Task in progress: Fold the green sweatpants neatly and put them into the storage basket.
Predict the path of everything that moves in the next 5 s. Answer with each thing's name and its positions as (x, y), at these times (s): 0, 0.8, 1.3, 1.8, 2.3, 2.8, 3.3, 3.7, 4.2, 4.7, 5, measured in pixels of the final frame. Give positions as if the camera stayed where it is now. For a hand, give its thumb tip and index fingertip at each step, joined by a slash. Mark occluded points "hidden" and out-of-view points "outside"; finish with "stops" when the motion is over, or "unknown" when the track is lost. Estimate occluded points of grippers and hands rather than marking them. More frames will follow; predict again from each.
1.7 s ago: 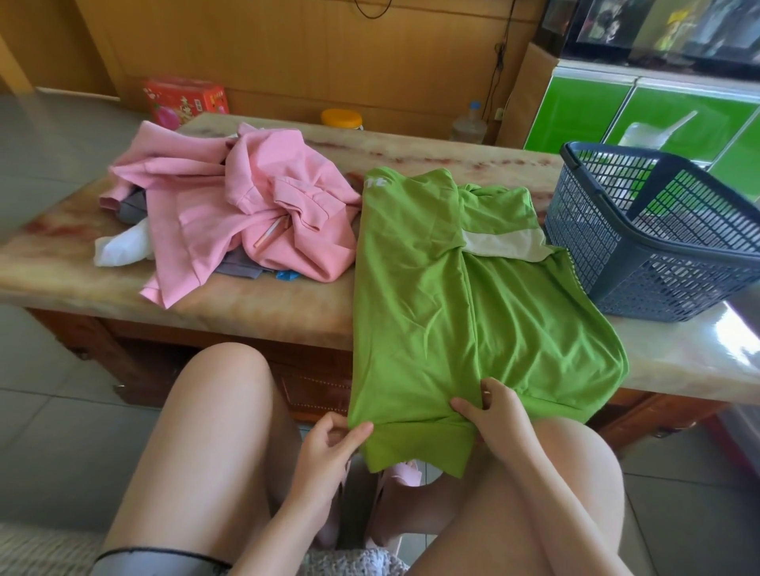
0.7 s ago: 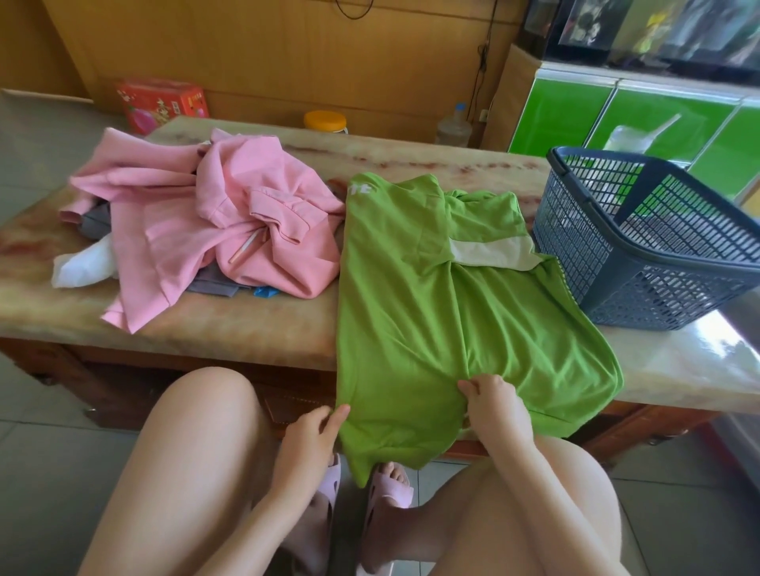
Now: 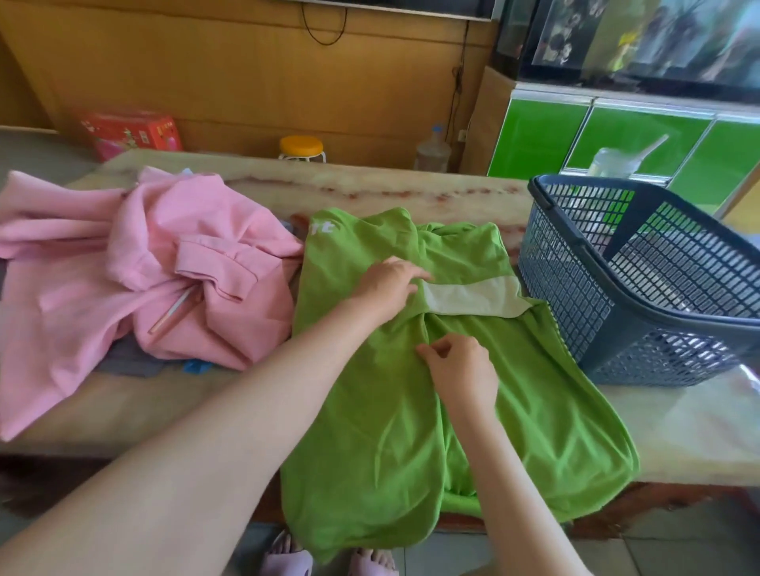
green sweatpants: (422, 362) (431, 358) (439, 357) (457, 359) (411, 320) (396, 300) (399, 298) (375, 309) stops
left hand: (415, 283)/(430, 269) (437, 307)/(431, 280) (493, 273)/(492, 277) (510, 263)/(502, 274) (528, 265)/(501, 270) (485, 250)/(477, 247) (365, 221)/(369, 224) (347, 228)/(334, 219) (356, 205)/(338, 205) (341, 217)/(325, 197) (330, 225)/(319, 201)
right hand: (423, 342)/(431, 349) (415, 386)/(442, 389) (565, 367)/(577, 364) (532, 336)/(544, 351) (527, 330)/(529, 322) (491, 310)/(495, 286) (362, 301)/(361, 279) (326, 319)/(320, 283) (313, 333)/(335, 280) (318, 331)/(321, 295) (296, 332)/(308, 302)

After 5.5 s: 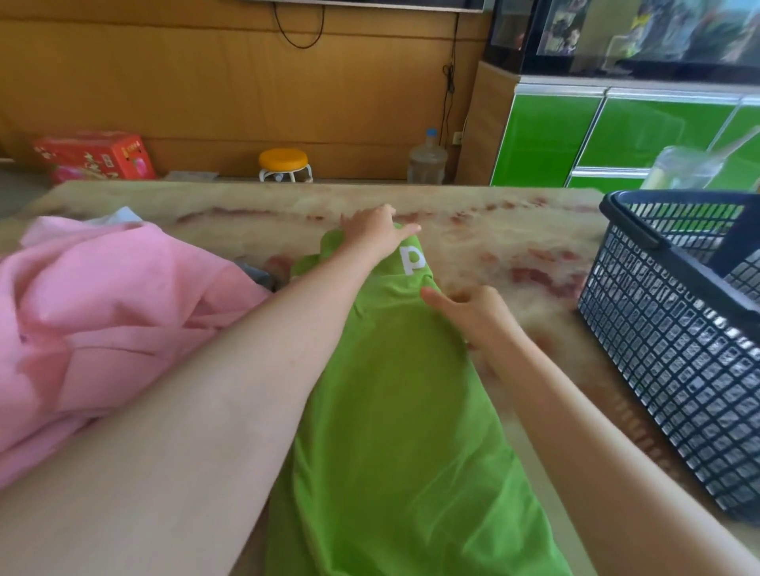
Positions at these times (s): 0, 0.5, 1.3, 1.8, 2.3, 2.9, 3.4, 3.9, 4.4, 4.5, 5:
green sweatpants: (398, 392) (396, 399) outside outside outside outside outside outside outside outside outside
left hand: (420, 224)/(393, 214) (403, 233)/(397, 233) outside outside outside outside outside outside outside unknown
right hand: (419, 288)/(437, 311) (430, 312)/(449, 313) outside outside outside outside outside outside outside outside outside

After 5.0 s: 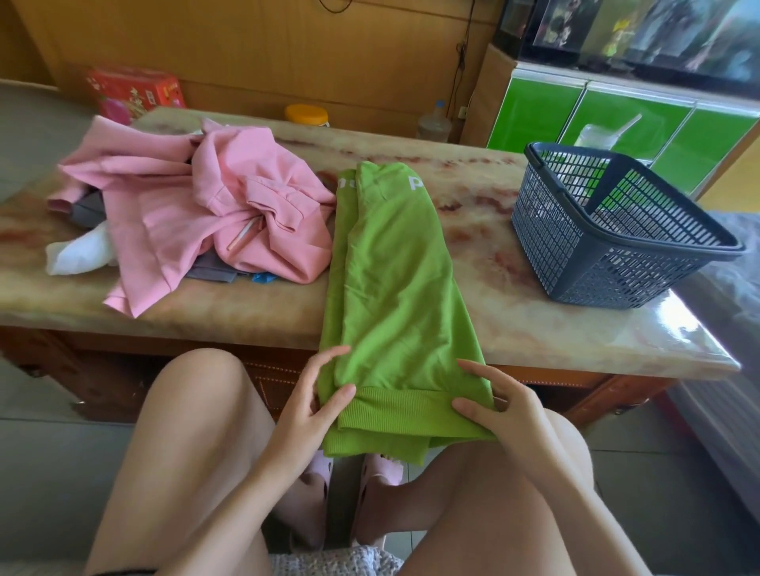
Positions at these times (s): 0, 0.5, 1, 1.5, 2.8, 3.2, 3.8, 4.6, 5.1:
green sweatpants: (400, 303) (397, 261) (393, 252) stops
left hand: (359, 385)/(354, 349) (327, 369)/(365, 311) (353, 266)/(353, 277) (385, 322)/(379, 279) (342, 316)/(352, 297) (346, 346)/(357, 291) (354, 293)/(349, 282) (343, 241)/(324, 225) (356, 316)/(359, 257)
right hand: (454, 408)/(458, 367) (500, 308)/(462, 316) (446, 280)/(445, 279) (440, 294)/(444, 283) (469, 320)/(480, 325) (434, 355)/(435, 283) (447, 299)/(442, 287) (435, 272)/(449, 252) (419, 319)/(424, 264)

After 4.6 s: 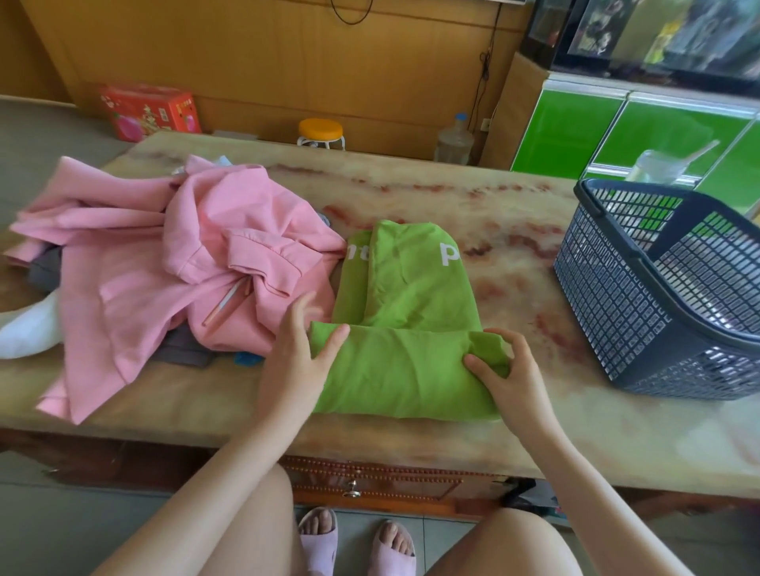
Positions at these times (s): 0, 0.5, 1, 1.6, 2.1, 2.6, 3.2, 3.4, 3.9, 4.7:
green sweatpants: (406, 333) (408, 332) (410, 327) (412, 341) (406, 342) (406, 344) (421, 329) (415, 314) (423, 309) (418, 306)
left hand: (345, 324)/(322, 298) (361, 424)/(366, 342) (360, 348)/(341, 318) (360, 310)/(347, 277) (371, 332)/(367, 306) (375, 413)/(364, 309) (374, 306)/(357, 294) (369, 259)/(340, 268) (401, 298)/(368, 250) (386, 284)/(369, 254)
right hand: (465, 358)/(482, 330) (444, 435)/(450, 352) (462, 380)/(467, 353) (463, 326)/(480, 329) (460, 314)/(496, 297) (448, 432)/(459, 333) (474, 320)/(472, 312) (465, 275)/(465, 291) (464, 259)/(472, 294) (461, 314)/(456, 270)

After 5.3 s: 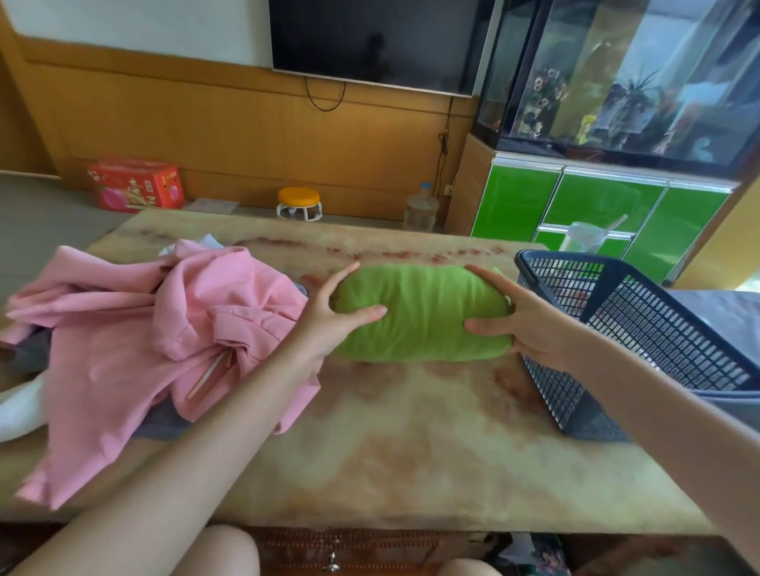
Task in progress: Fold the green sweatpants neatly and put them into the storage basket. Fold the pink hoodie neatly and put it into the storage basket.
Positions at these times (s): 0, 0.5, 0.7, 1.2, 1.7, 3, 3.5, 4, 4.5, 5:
green sweatpants: (422, 312) (628, 231) (625, 255) (608, 274) (591, 308) (581, 321) (589, 316) stops
pink hoodie: (160, 342) (160, 342) (160, 342) (160, 342) (160, 342) (160, 342) (160, 342) (160, 342) (160, 342) (183, 334)
left hand: (386, 308)/(362, 261) (606, 229)/(561, 191) (597, 250)/(560, 219) (567, 285)/(553, 238) (539, 294)/(543, 286) (542, 323)/(519, 301) (575, 291)/(556, 245) (356, 295)/(345, 272) (199, 355)/(197, 317) (311, 352)/(317, 320)
right hand: (469, 331)/(461, 268) (682, 249)/(653, 195) (660, 271)/(641, 224) (639, 310)/(623, 251) (604, 345)/(591, 283) (592, 354)/(612, 290) (595, 316)/(612, 265) (449, 288)/(442, 282) (255, 381)/(287, 340) (402, 362)/(399, 358)

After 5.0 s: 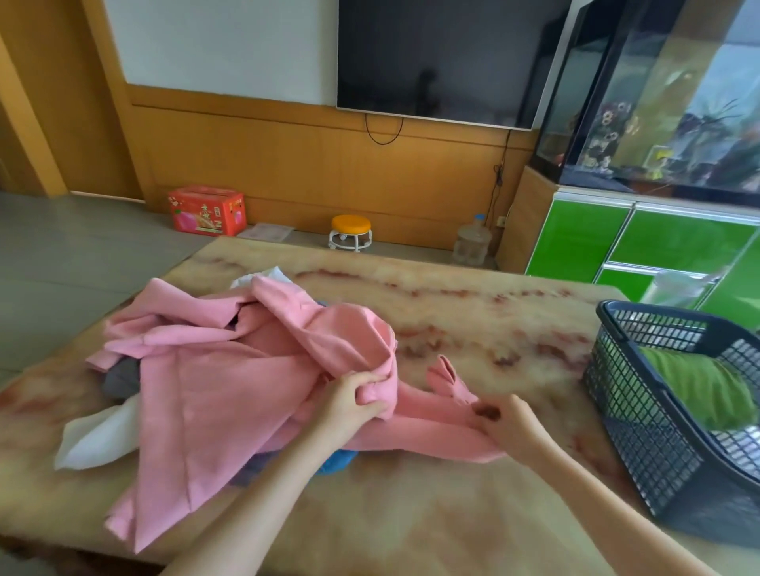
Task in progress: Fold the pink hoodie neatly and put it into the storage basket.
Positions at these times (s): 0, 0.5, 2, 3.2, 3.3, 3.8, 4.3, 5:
pink hoodie: (261, 380) (311, 411) (335, 393) (351, 409) (358, 424) (372, 444) (408, 466) (400, 457)
left hand: (381, 405)/(386, 369) (505, 398)/(502, 353) (418, 441)/(420, 406) (438, 438)/(447, 442) (469, 457)/(477, 458) (479, 474)/(471, 445) (510, 545)/(498, 484) (370, 486)/(342, 425)
right hand: (474, 422)/(469, 417) (610, 457)/(608, 466) (553, 387)/(542, 369) (562, 407)/(547, 389) (562, 391)/(544, 376) (512, 502)/(531, 470) (625, 508)/(603, 470) (483, 543)/(478, 468)

